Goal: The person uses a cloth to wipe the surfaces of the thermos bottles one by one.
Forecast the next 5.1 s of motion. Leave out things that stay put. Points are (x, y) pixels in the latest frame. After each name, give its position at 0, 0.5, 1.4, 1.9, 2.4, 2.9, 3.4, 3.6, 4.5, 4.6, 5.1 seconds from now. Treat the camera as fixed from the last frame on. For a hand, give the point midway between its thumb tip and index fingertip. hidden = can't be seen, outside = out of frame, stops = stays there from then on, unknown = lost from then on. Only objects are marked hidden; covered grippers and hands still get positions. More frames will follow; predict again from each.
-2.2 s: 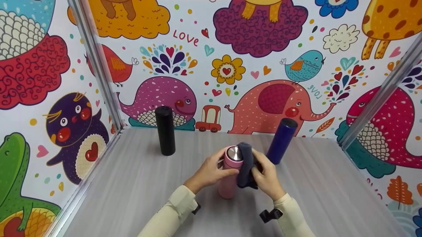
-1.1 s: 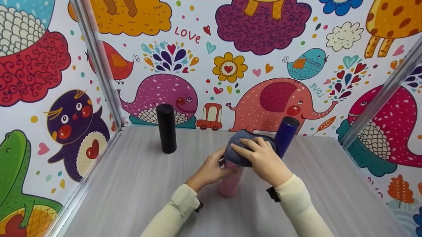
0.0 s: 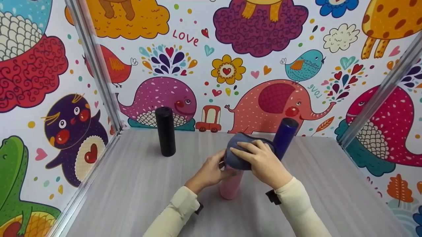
pink thermos bottle: (231, 178) (232, 175) (216, 159) (212, 155) (211, 153) (211, 154) (210, 153) (209, 152) (209, 156) (210, 156) (208, 153)
dark blue-gray cloth: (247, 151) (257, 157) (260, 165) (253, 176) (253, 177) (254, 162) (254, 167) (252, 171) (252, 163) (252, 163) (251, 174)
left hand: (238, 162) (234, 161) (190, 153) (186, 154) (185, 152) (186, 151) (184, 153) (183, 153) (184, 155) (184, 155) (181, 153)
right hand: (239, 158) (260, 154) (266, 164) (257, 173) (259, 176) (261, 163) (258, 162) (257, 167) (258, 161) (257, 160) (257, 170)

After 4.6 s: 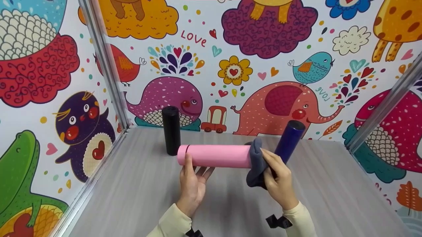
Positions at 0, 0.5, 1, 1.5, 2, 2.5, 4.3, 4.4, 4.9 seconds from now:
pink thermos bottle: (215, 156) (213, 153) (216, 137) (222, 125) (221, 133) (221, 139) stops
dark blue-gray cloth: (257, 164) (256, 175) (267, 181) (270, 183) (271, 187) (269, 189) (260, 192) (261, 191) (264, 194)
left hand: (189, 154) (186, 152) (190, 130) (213, 113) (219, 120) (221, 126) (242, 155) (256, 140) (290, 113)
right hand: (262, 161) (262, 171) (274, 178) (277, 182) (278, 184) (276, 187) (266, 188) (266, 188) (271, 192)

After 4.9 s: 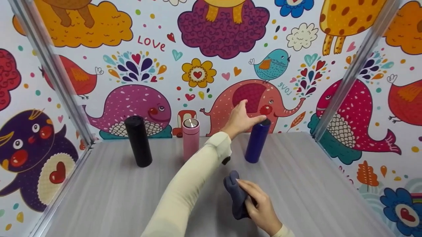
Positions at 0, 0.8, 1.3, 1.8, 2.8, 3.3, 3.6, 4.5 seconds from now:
blue thermos bottle: (257, 140) (257, 141) (242, 148) (207, 181) (202, 190) stops
dark blue-gray cloth: (236, 194) (245, 194) (252, 187) (245, 184) (221, 171) (216, 180) (216, 187) (214, 202)
left hand: (255, 111) (260, 128) (245, 135) (210, 165) (203, 176) stops
right hand: (242, 191) (251, 191) (260, 185) (253, 180) (225, 166) (218, 174) (218, 182) (215, 194)

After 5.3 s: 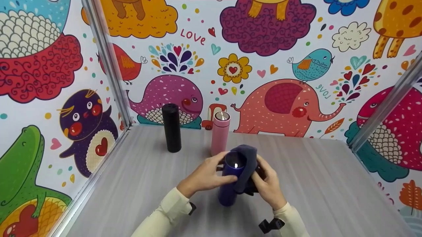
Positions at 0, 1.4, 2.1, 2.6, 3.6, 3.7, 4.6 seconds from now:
dark blue-gray cloth: (247, 169) (240, 195) (247, 173) (248, 169) (240, 191) (241, 187) (246, 168)
right hand: (249, 164) (241, 187) (248, 167) (248, 164) (241, 183) (242, 180) (246, 162)

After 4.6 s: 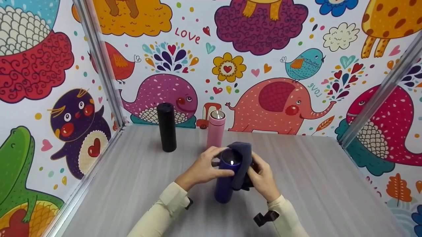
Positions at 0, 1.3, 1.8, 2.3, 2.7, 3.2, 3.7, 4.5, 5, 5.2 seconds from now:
blue thermos bottle: (226, 177) (227, 177) (227, 179) (227, 182) (227, 178) (226, 179) (227, 180) (228, 176) (221, 159) (218, 154)
dark blue-gray cloth: (243, 165) (242, 173) (250, 161) (242, 153) (248, 151) (252, 157) (241, 150) (258, 164) (271, 162) (269, 161)
left hand: (232, 164) (230, 165) (229, 164) (228, 165) (229, 164) (229, 164) (229, 165) (231, 167) (209, 150) (199, 146)
right hand: (242, 160) (242, 168) (246, 162) (229, 165) (239, 160) (242, 168) (231, 162) (264, 161) (279, 159) (278, 159)

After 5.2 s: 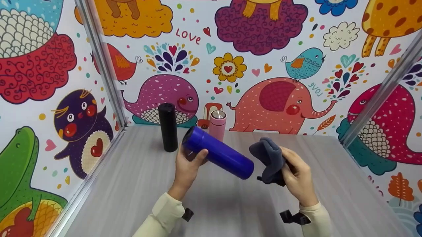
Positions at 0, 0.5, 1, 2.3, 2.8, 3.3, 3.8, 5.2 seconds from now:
blue thermos bottle: (219, 153) (215, 147) (209, 142) (209, 141) (212, 143) (211, 142) (216, 138) (266, 137)
dark blue-gray cloth: (270, 160) (262, 156) (251, 165) (252, 164) (254, 153) (253, 157) (263, 169) (261, 188)
left hand: (200, 146) (189, 144) (185, 142) (186, 143) (188, 145) (186, 144) (192, 136) (269, 127)
right hand: (278, 158) (268, 155) (257, 161) (259, 161) (261, 153) (258, 153) (269, 166) (267, 186)

